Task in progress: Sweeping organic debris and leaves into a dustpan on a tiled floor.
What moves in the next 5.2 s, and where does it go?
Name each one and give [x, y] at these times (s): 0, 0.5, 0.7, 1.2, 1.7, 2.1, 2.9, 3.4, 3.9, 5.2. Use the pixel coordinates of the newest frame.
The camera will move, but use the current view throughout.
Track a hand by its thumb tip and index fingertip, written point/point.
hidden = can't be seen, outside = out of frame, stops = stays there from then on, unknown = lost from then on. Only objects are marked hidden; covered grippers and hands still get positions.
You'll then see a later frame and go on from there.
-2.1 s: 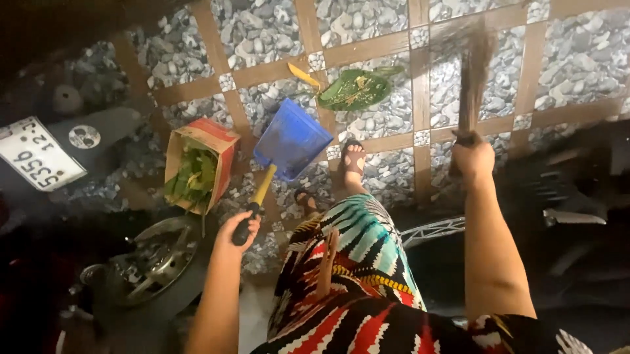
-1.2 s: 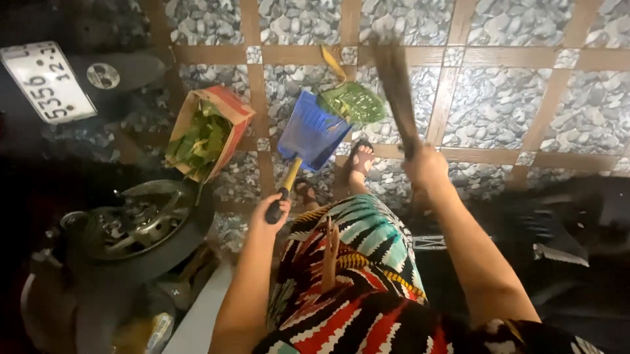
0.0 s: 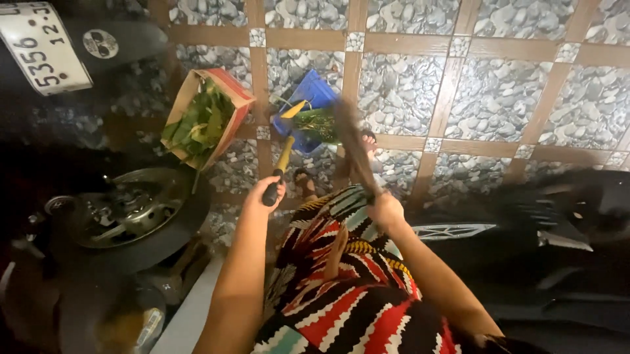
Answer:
blue dustpan with yellow handle: [303, 123] [309, 114] [292, 111] [142, 119] [135, 118] [103, 108] [146, 104] [101, 90] [218, 40] [293, 118]
brown stick broom: [357, 152] [417, 122] [423, 114] [399, 117] [387, 130] [376, 123] [392, 126] [418, 120] [361, 70] [422, 44]
large green speckled leaf: [318, 124] [330, 116] [325, 106] [214, 86] [188, 103] [203, 107] stops
narrow yellow leaf: [293, 109] [294, 105] [272, 103] [87, 133] [161, 133] [189, 134] hidden hidden hidden hidden
left hand: [278, 175]/[281, 178] [260, 193]/[267, 192] [235, 214]/[245, 210] [134, 314]/[143, 281] [232, 231]/[197, 221] [229, 255]/[196, 244] [237, 243]/[205, 231] [228, 290]/[192, 280] [244, 285]/[210, 262] [278, 206]/[277, 209]
right hand: [370, 207]/[378, 195] [410, 193]/[417, 175] [418, 180]/[426, 161] [407, 173]/[408, 159] [403, 179]/[401, 166] [395, 184]/[398, 167] [409, 185]/[412, 168] [411, 171]/[416, 158] [372, 124]/[370, 105] [423, 115]/[430, 90]

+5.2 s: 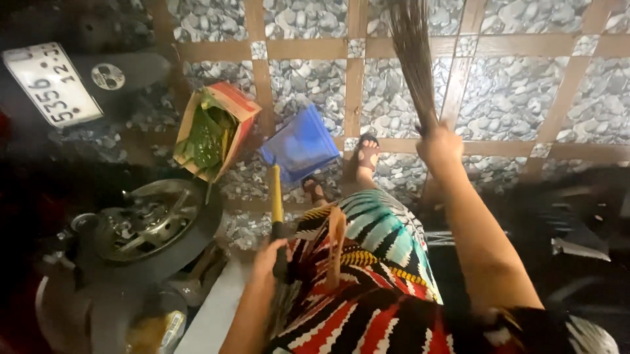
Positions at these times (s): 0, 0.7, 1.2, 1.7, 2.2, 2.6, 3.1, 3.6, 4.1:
blue dustpan with yellow handle: [295, 150] [302, 160] [293, 159] [292, 151] [292, 147] [288, 146] [283, 154] [283, 149] [286, 143]
brown stick broom: [418, 74] [358, 124] [438, 121] [333, 190] [367, 120] [358, 124] [332, 162] [333, 175] [392, 152]
left hand: [285, 239]/[285, 241] [284, 233]/[285, 237] [280, 216]/[282, 219] [295, 189]/[294, 189] [290, 187]/[289, 190] [290, 182]/[290, 185] [293, 184]/[295, 183] [292, 181]/[293, 180] [295, 177]/[296, 178]
right hand: [424, 144]/[430, 118] [393, 176]/[391, 164] [439, 193]/[449, 172] [361, 234]/[359, 210] [378, 171]/[381, 164] [379, 180]/[385, 162] [380, 207]/[378, 190] [366, 211]/[367, 197] [395, 187]/[399, 185]

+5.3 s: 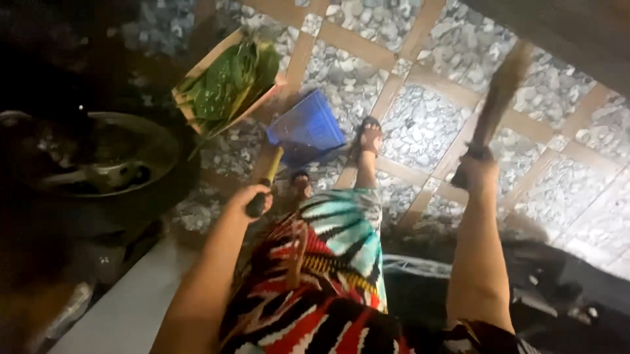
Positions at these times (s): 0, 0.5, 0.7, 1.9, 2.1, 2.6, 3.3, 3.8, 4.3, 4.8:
blue dustpan with yellow handle: [303, 134] [310, 135] [313, 140] [282, 146] [276, 148] [253, 185] [132, 170] [97, 116] [86, 112] [101, 111]
brown stick broom: [495, 108] [355, 161] [468, 104] [346, 152] [370, 144] [363, 169] [360, 169] [370, 178] [356, 167] [359, 162]
left hand: [270, 190]/[269, 191] [283, 177]/[282, 178] [287, 175]/[286, 177] [277, 187]/[278, 191] [267, 202]/[269, 205] [222, 261]/[236, 259] [167, 269]/[172, 272] [176, 214]/[155, 201] [188, 232]/[154, 217] [202, 239]/[163, 223]
right hand: [460, 160]/[465, 151] [385, 215]/[383, 199] [442, 170]/[447, 156] [367, 199]/[369, 180] [377, 187]/[385, 167] [372, 198]/[373, 195] [369, 198]/[369, 195] [375, 210]/[375, 207] [366, 203]/[365, 195] [367, 197]/[368, 189]

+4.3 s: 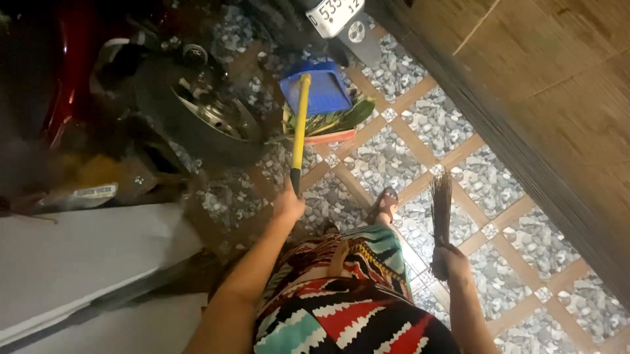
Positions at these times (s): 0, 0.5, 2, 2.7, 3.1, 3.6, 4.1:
blue dustpan with yellow handle: [312, 93] [315, 97] [306, 184] [317, 198] [331, 196] [354, 192] [366, 199]
brown stick broom: [441, 221] [445, 219] [439, 204] [432, 220] [364, 227] [401, 205] [453, 245]
left hand: [301, 200]/[285, 177] [301, 213]/[285, 185] [276, 245]/[274, 256] [291, 220]/[290, 222] [285, 216]/[285, 219] [314, 205]/[312, 207] [312, 203]/[311, 207]
right hand: [438, 252]/[437, 247] [441, 247]/[441, 243] [445, 235]/[441, 231] [413, 249]/[415, 247] [374, 274]/[377, 265] [385, 243]/[397, 243] [429, 285]/[438, 281]

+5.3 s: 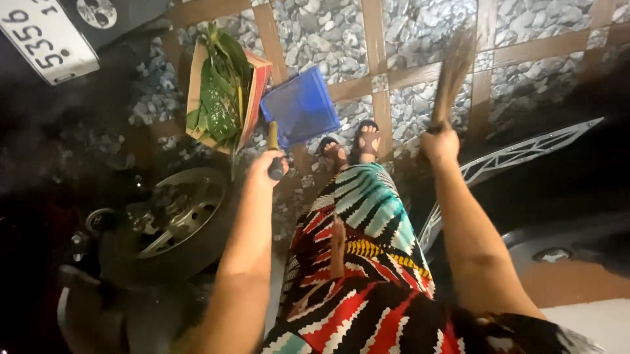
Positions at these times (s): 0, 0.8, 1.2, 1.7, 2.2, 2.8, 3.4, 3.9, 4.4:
blue dustpan with yellow handle: [296, 110] [291, 107] [264, 115] [47, 126] [62, 123] [42, 165] [180, 259] [239, 259] [236, 258]
brown stick broom: [449, 84] [360, 130] [404, 76] [368, 67] [348, 51] [320, 50] [314, 40] [288, 62] [292, 83]
left hand: [282, 153]/[282, 153] [279, 151]/[279, 152] [249, 190]/[254, 197] [214, 230]/[183, 222] [224, 200]/[195, 196] [202, 233]/[199, 226] [255, 288]/[266, 297] [267, 275]/[275, 272] [260, 304]/[267, 291]
right hand: [417, 140]/[426, 132] [380, 173]/[379, 162] [417, 133]/[417, 129] [398, 111]/[397, 110] [386, 100]/[386, 96] [361, 76]/[366, 80] [356, 53]/[363, 52] [327, 63]/[336, 68] [331, 84]/[340, 82]

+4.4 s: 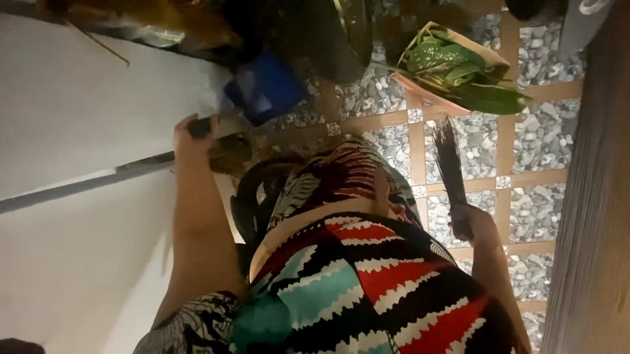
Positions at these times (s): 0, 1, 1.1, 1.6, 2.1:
brown stick broom: [452, 177] [281, 132] [262, 123] [230, 105] [217, 112]
left hand: [194, 115]/[206, 118] [272, 126]/[281, 122] [254, 123]/[259, 117] [205, 102]/[201, 103] [177, 111]/[189, 117]
right hand: [455, 209]/[450, 212] [356, 145]/[355, 142] [385, 150]/[385, 146] [466, 213]/[463, 205] [481, 245]/[487, 237]

